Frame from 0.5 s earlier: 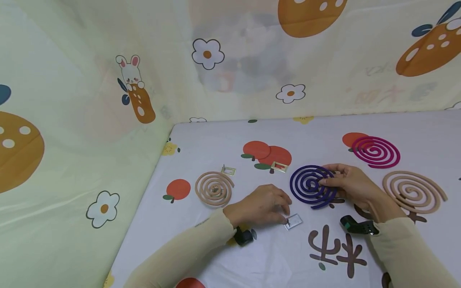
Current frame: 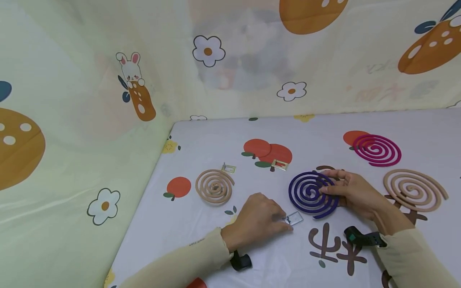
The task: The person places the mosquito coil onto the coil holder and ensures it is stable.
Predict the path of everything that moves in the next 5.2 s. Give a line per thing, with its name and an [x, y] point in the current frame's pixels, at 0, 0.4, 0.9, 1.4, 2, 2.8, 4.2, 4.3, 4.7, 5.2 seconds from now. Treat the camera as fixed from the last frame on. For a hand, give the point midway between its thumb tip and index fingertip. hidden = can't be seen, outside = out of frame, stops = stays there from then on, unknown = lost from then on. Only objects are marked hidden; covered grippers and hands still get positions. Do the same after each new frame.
dark blue mosquito coil: [313, 194] [312, 198] [313, 203] [312, 206] [304, 211] [300, 215] stops
left hand: [295, 221] [300, 218] [301, 218] [290, 223] [291, 231] [293, 235] unknown
right hand: [323, 181] [322, 184] [324, 188] [325, 191] [314, 194] [310, 197] [308, 198] stops

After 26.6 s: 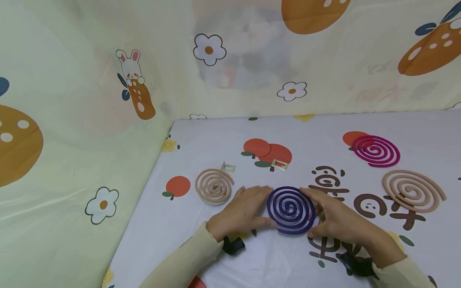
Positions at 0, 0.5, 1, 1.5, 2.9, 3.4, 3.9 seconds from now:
dark blue mosquito coil: [291, 210] [292, 201] [292, 192] [291, 187] [294, 179] stops
left hand: [281, 204] [282, 197] [284, 188] [283, 183] [285, 175] stops
right hand: [307, 208] [307, 200] [308, 192] [307, 186] [311, 179] stops

